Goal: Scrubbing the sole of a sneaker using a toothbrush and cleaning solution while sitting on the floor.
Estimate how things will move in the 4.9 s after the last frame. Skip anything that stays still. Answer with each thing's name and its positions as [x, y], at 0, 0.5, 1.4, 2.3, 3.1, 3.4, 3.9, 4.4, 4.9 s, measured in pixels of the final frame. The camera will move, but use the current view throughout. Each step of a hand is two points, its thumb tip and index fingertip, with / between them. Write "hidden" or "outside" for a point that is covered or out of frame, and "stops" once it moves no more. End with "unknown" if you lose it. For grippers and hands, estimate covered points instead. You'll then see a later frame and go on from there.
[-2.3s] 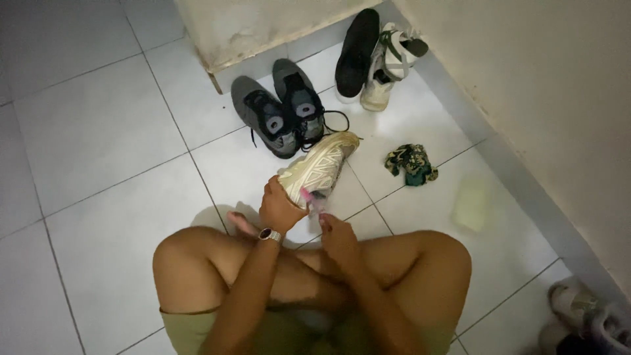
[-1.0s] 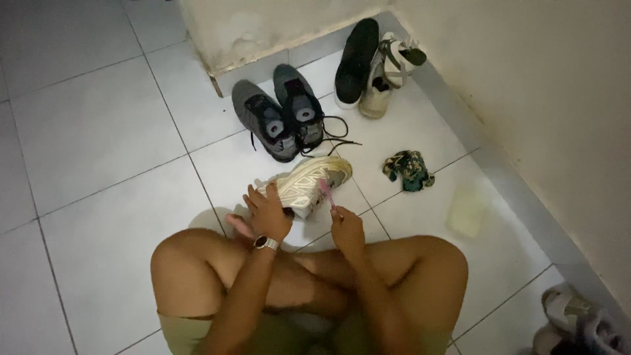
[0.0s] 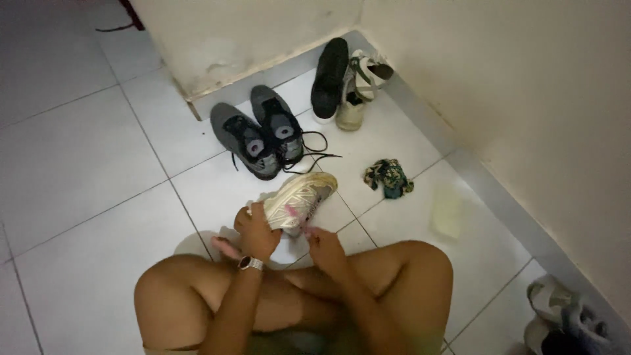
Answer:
white and cream sneaker: [294, 201] [300, 202] [300, 198] [299, 198] [300, 206] [300, 202] [294, 176] [282, 173] [293, 180]
pink toothbrush: [299, 221] [318, 208] [319, 208] [318, 209] [331, 196] [342, 195] [309, 234] [294, 240] [293, 244]
left hand: [279, 229]/[261, 204] [278, 224]/[269, 201] [277, 226]/[273, 194] [282, 223]/[273, 195] [279, 201]/[269, 214] [283, 218]/[274, 209] [281, 204]/[275, 197] [272, 203]/[264, 188] [280, 209]/[269, 191]
right hand: [312, 231]/[307, 237] [322, 224]/[319, 222] [324, 221]/[323, 221] [325, 222]/[321, 223] [335, 207]/[335, 206] [342, 208]/[345, 207] [322, 249]/[321, 241] [302, 257]/[302, 255] [295, 251]/[294, 249]

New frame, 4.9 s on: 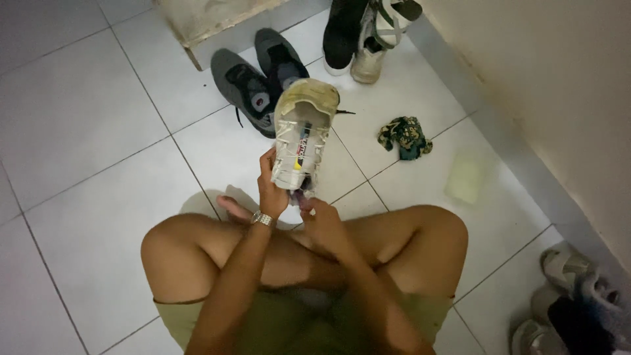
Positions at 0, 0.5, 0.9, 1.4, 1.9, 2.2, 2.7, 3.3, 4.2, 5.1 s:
white and cream sneaker: [302, 136] [290, 133] [288, 132] [291, 136] [305, 159] [301, 162] [304, 162] [306, 164] stops
left hand: [288, 167]/[276, 147] [277, 164]/[276, 152] [276, 163]/[273, 152] [284, 172]/[285, 161] [303, 193]/[295, 182] [284, 189]/[292, 186] [281, 179]/[287, 172] [280, 178]/[299, 189] [256, 180]/[276, 176] [263, 177]/[293, 174]
right hand: [304, 210]/[303, 208] [304, 214]/[304, 215] [300, 209]/[299, 212] [308, 215]/[308, 221] [308, 228]/[313, 231] [302, 235]/[307, 243] [299, 219]/[302, 233] [297, 220]/[302, 234] [296, 222]/[297, 236] [298, 218]/[303, 227]

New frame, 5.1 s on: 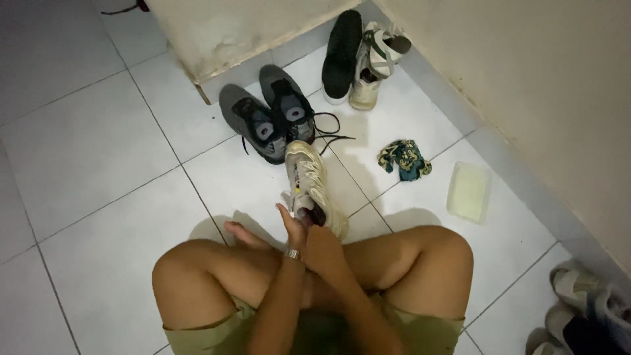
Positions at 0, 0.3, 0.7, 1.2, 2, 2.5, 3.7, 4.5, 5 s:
left hand: [269, 200]/[298, 196] [273, 203]/[305, 197] [281, 190]/[297, 195] [278, 196]/[304, 193] [281, 202]/[303, 198] [308, 220]/[288, 179] [308, 199]/[311, 195] [299, 207]/[302, 204] [299, 205]/[303, 204]
right hand: [305, 239]/[310, 247] [305, 231]/[313, 243] [300, 239]/[314, 247] [289, 211]/[305, 227] [304, 225]/[311, 240] [301, 239]/[312, 247] [316, 233]/[318, 240] [323, 238]/[325, 245] [314, 230]/[318, 230]

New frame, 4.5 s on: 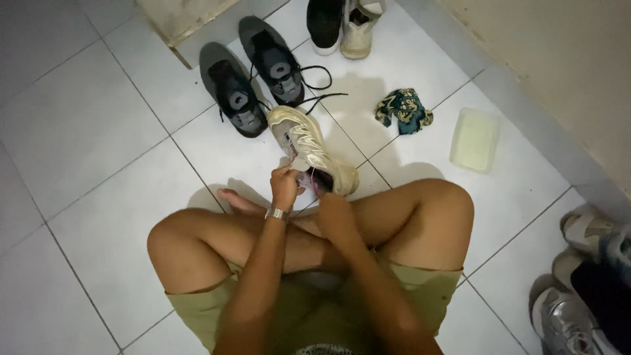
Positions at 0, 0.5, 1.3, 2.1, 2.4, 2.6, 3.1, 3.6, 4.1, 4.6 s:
pink toothbrush: [315, 186] [313, 179] [313, 187] [309, 187] [302, 182] [303, 184] [303, 181] [304, 187] [310, 186] [314, 185]
left hand: [298, 175]/[301, 171] [298, 173]/[302, 171] [289, 176]/[296, 177] [297, 172]/[295, 172] [290, 175]/[295, 175] [287, 173]/[291, 175] [286, 174]/[294, 177] [286, 175]/[289, 164] [295, 174]/[294, 158] [296, 171]/[295, 158]
right hand: [324, 205]/[326, 213] [313, 197]/[317, 197] [300, 214]/[315, 204] [300, 213]/[312, 218] [298, 191]/[305, 203] [298, 198]/[301, 206] [303, 193]/[303, 198] [297, 208]/[307, 215] [303, 186]/[306, 197] [312, 200]/[314, 207]

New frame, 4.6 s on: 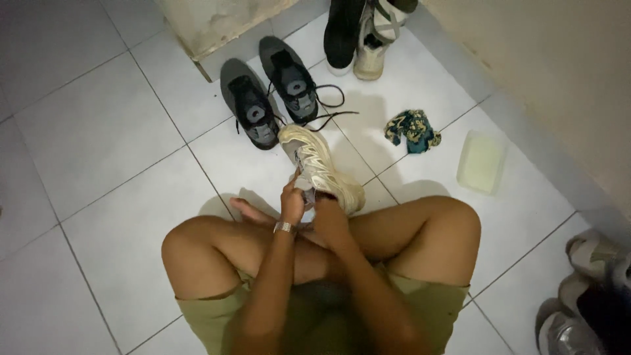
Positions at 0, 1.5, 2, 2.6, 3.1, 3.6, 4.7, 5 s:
white and cream sneaker: [317, 169] [318, 168] [318, 162] [306, 136] [292, 141] [309, 152] [289, 138] [315, 150]
left hand: [303, 182]/[302, 169] [308, 181]/[296, 166] [314, 196]/[315, 192] [299, 182]/[287, 159] [302, 177]/[280, 159] [314, 184]/[291, 157] [312, 178]/[289, 160] [318, 191]/[291, 153]
right hand: [317, 211]/[319, 217] [318, 216]/[323, 226] [332, 209]/[334, 217] [332, 207]/[329, 205] [328, 219]/[327, 211] [323, 223]/[326, 228] [317, 232]/[329, 208] [328, 216]/[330, 222]

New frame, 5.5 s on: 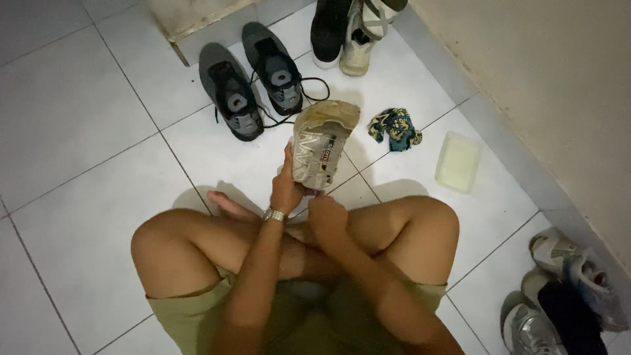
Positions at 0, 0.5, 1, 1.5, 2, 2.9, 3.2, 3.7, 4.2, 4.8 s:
white and cream sneaker: [320, 145] [306, 127] [304, 131] [313, 136] [311, 141] [295, 138] [289, 136] [289, 135] [291, 138] [300, 142]
pink toothbrush: [317, 194] [312, 184] [313, 170] [318, 175] [319, 182] [334, 190] [301, 164] [300, 171] [297, 167] [317, 166]
left hand: [313, 182]/[289, 141] [297, 176]/[271, 168] [295, 169]/[272, 167] [302, 167]/[276, 162] [302, 163]/[273, 164] [297, 173]/[258, 158] [291, 171]/[253, 159] [291, 174]/[258, 166] [288, 174]/[260, 171] [301, 171]/[265, 171]
right hand: [322, 204]/[322, 206] [329, 204]/[324, 185] [331, 189]/[330, 176] [331, 193]/[330, 180] [331, 202]/[331, 186] [337, 213]/[338, 200] [308, 191]/[308, 175] [307, 196]/[307, 188] [305, 191]/[304, 191] [315, 186]/[319, 180]

